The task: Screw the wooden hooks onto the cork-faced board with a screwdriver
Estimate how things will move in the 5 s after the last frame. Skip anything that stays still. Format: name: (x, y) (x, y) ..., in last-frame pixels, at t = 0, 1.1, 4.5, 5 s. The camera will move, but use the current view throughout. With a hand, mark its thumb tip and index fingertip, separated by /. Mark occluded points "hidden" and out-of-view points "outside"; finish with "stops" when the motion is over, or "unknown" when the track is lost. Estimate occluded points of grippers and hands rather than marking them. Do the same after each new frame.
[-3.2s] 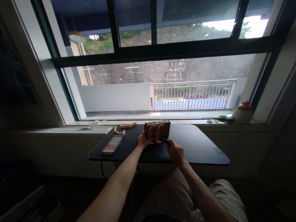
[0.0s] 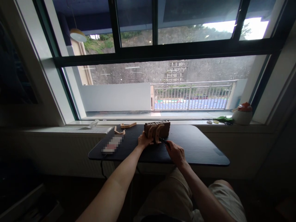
right hand: (168, 145)/(167, 142) (168, 144)/(168, 143) (169, 145)/(170, 148) (163, 147)/(164, 150)

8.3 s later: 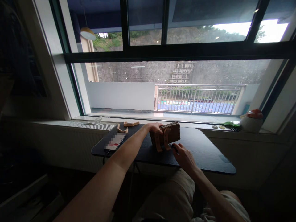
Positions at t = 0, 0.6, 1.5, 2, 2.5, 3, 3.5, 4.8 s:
cork-faced board with wooden hooks: (166, 136) (166, 136) (160, 134) stops
black screwdriver: (174, 148) (172, 146) (170, 144) (170, 145) (170, 146) (169, 145) (170, 145) (174, 147)
left hand: (162, 135)/(164, 131) (162, 135)/(165, 130) (159, 144)/(158, 142) stops
right hand: (174, 148)/(172, 146) (172, 149)/(171, 149) (170, 147)/(169, 144) (170, 148)/(168, 143) (170, 148)/(167, 142) (169, 144)/(168, 142) (171, 149)/(168, 144) (173, 147)/(171, 145)

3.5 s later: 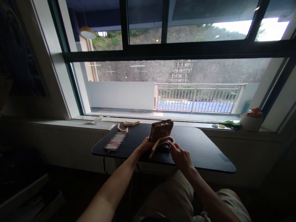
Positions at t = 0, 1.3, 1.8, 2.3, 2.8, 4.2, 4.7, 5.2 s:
black screwdriver: (171, 144) (174, 146) (174, 147) (175, 145) (176, 147) (174, 145) (175, 142) (173, 139)
right hand: (171, 148)/(168, 143) (174, 146)/(172, 144) (175, 149)/(173, 146) (174, 145)/(174, 144) (176, 148)/(176, 146) (174, 147)/(173, 145) (174, 145)/(173, 139) (175, 138)/(173, 138)

